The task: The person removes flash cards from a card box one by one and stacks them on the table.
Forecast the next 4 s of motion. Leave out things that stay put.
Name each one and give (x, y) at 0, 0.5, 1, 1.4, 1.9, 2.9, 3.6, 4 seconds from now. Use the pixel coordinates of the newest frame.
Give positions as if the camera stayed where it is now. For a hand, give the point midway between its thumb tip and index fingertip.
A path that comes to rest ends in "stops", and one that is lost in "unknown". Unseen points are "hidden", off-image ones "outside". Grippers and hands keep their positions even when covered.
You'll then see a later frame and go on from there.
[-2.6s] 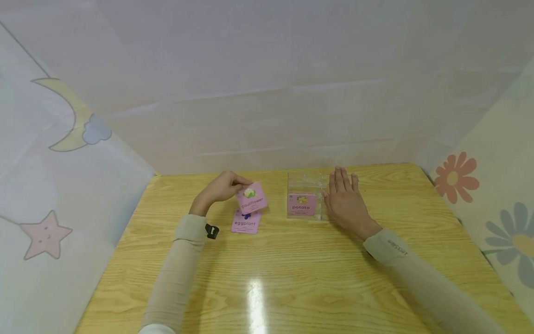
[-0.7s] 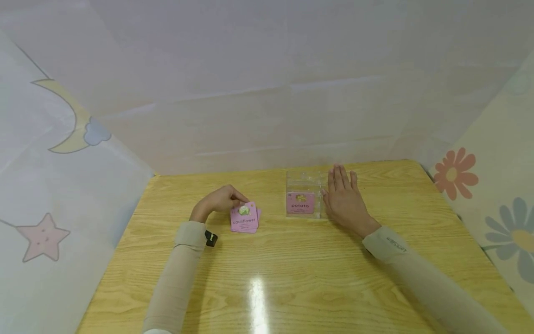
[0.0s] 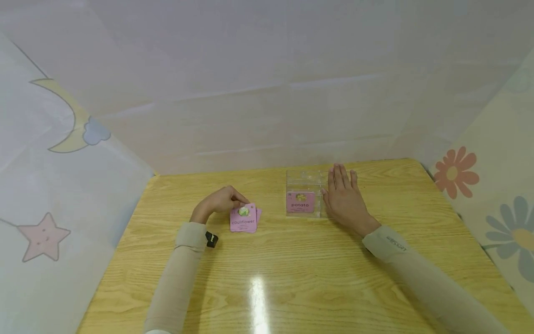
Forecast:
left hand: (249, 205) (250, 205) (251, 204) (252, 202) (257, 197) (271, 189) (285, 189) (293, 191)

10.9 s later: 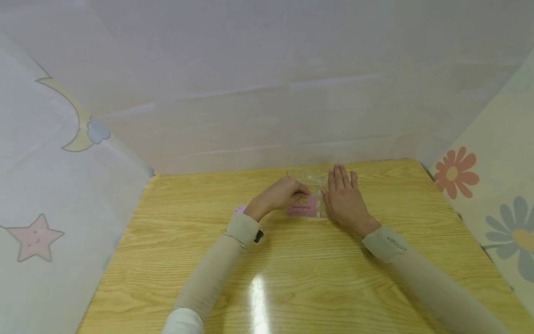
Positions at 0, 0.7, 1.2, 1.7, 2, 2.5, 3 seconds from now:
pink potato flash card: (302, 205) (301, 203) (300, 199) (298, 197) (294, 196) (288, 198) (278, 197)
left hand: (313, 196) (312, 193) (308, 190) (305, 188) (301, 185) (292, 186) (283, 187)

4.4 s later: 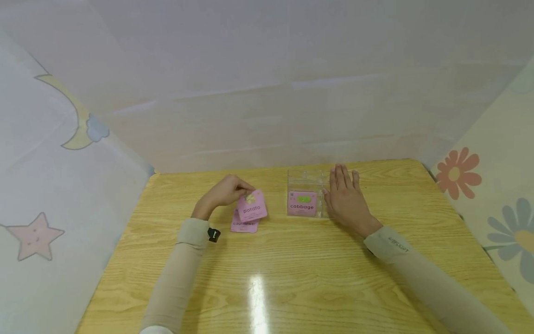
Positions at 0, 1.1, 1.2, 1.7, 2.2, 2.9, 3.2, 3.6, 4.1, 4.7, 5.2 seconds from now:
pink potato flash card: (252, 205) (242, 217) stops
left hand: (256, 192) (248, 204) (248, 205) (249, 205) (250, 204) (253, 199) (257, 195) (259, 192) (269, 193) (279, 192) (288, 189)

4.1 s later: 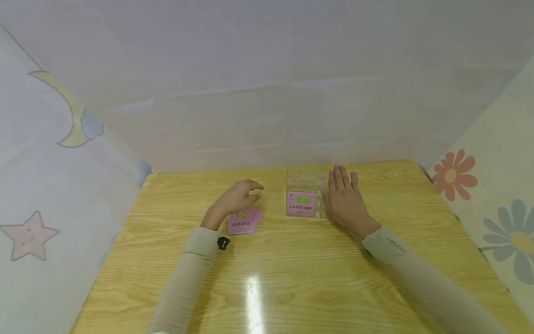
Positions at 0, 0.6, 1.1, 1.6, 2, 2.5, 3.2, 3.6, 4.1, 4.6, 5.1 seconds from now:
left hand: (267, 193) (277, 192) (287, 190) (300, 189) (309, 196) stops

